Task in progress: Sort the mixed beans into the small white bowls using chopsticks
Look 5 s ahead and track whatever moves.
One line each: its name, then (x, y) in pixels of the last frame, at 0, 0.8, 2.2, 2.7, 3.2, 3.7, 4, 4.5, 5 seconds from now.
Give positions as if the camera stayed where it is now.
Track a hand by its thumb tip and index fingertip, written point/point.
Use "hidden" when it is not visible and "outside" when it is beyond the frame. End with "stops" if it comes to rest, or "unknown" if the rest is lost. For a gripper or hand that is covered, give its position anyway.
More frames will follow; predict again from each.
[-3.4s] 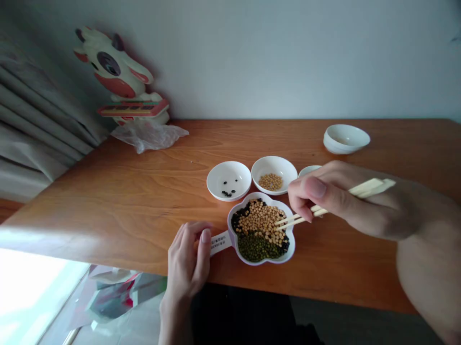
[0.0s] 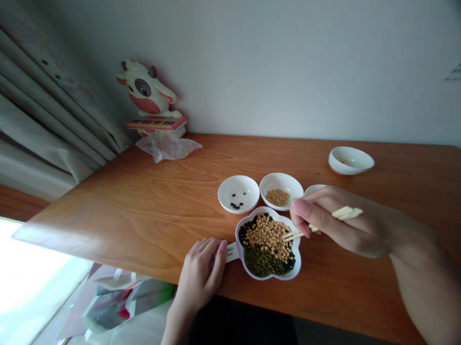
pair of wooden chopsticks: (323, 224) (368, 203) (368, 191) (322, 221) (317, 221) (370, 198) (387, 177) (329, 217) (325, 218)
yellow soybean: hidden hidden hidden hidden hidden (282, 211) (293, 185) hidden hidden
right hand: (295, 218)/(313, 235) (358, 180)/(343, 217) (364, 163)/(340, 201) (296, 212)/(314, 231) (290, 210)/(308, 232) (352, 172)/(337, 215) (404, 140)/(348, 189) (304, 203)/(316, 229) (300, 208)/(313, 231)

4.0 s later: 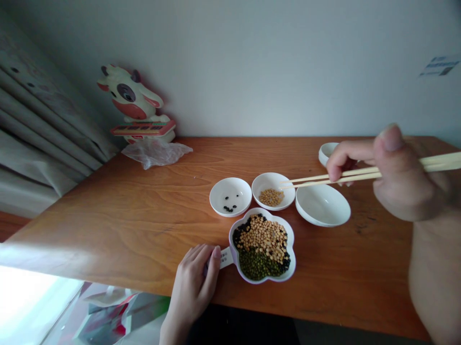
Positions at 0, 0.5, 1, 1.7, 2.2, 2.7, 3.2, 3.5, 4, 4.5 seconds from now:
pair of wooden chopsticks: (371, 172) (318, 216) (314, 217) (313, 219) (313, 218) (311, 219) (312, 220) (311, 220) (312, 218) (321, 213)
right hand: (383, 135)/(336, 186) (292, 203)/(308, 228) (289, 208)/(305, 230) (289, 212)/(305, 231) (288, 208)/(305, 230) (286, 208)/(304, 231) (286, 211)/(305, 232) (284, 211)/(303, 231) (285, 207)/(303, 231) (297, 205)/(309, 226)

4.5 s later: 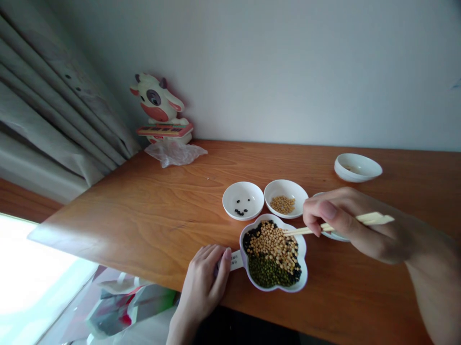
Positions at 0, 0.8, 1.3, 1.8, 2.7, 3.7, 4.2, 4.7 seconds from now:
pair of wooden chopsticks: (339, 225) (335, 222) (327, 223) (323, 223) (324, 221) (323, 223) (339, 222) (330, 224)
right hand: (314, 215)/(325, 237) (318, 206)/(326, 236) (309, 208)/(322, 234) (307, 210)/(317, 234) (306, 206)/(315, 232) (303, 207)/(314, 236) (320, 204)/(325, 234) (310, 208)/(322, 236)

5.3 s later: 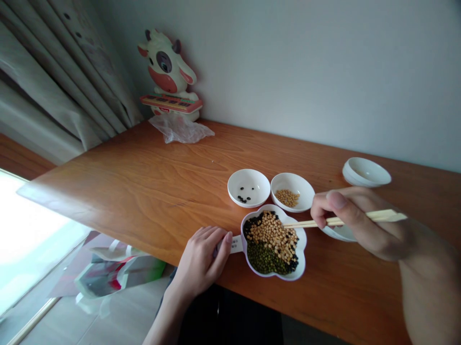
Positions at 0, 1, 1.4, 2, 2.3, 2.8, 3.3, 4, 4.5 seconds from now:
pair of wooden chopsticks: (344, 220) (343, 224) (338, 223) (339, 224) (338, 224) (338, 226) (341, 227) (343, 226) (380, 195)
right hand: (326, 203)/(328, 232) (323, 209)/(325, 234) (317, 209)/(323, 233) (320, 212)/(326, 234) (317, 213)/(325, 234) (314, 218)/(322, 236) (320, 218)/(326, 237) (318, 214)/(326, 236) (453, 161)/(367, 199)

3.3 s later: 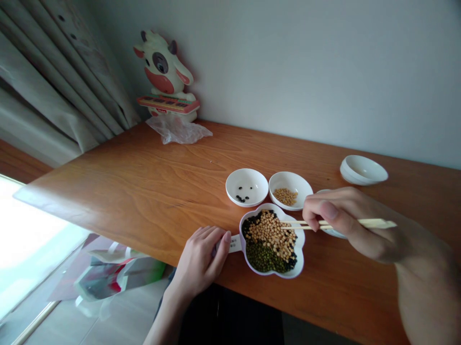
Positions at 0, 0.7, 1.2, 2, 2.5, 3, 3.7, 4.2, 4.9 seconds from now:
pair of wooden chopsticks: (338, 224) (339, 223) (375, 192) (339, 232) (350, 233) (379, 196) (338, 236) (332, 234) (383, 194)
right hand: (317, 215)/(324, 235) (315, 212)/(323, 234) (445, 157)/(363, 196) (325, 217)/(323, 243) (338, 217)/(330, 245) (425, 162)/(355, 201) (314, 227)/(324, 246) (307, 228)/(318, 244) (433, 161)/(359, 197)

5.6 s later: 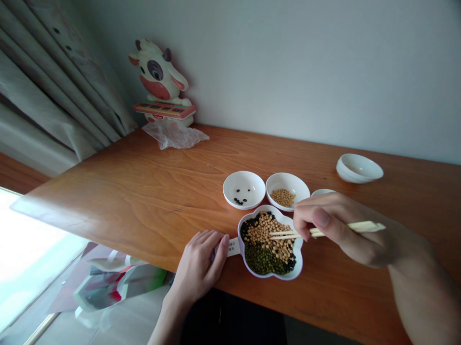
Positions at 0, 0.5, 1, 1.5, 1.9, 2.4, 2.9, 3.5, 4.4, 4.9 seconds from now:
pair of wooden chopsticks: (327, 231) (329, 231) (327, 233) (325, 234) (335, 230) (330, 229) (330, 232) (328, 232) (346, 228) (325, 233)
right hand: (311, 219)/(315, 241) (305, 218)/(316, 240) (304, 221)/(315, 242) (300, 225)/(313, 243) (314, 220)/(320, 241) (306, 222)/(316, 238) (308, 221)/(319, 239) (313, 222)/(318, 239) (335, 216)/(329, 242) (300, 224)/(313, 240)

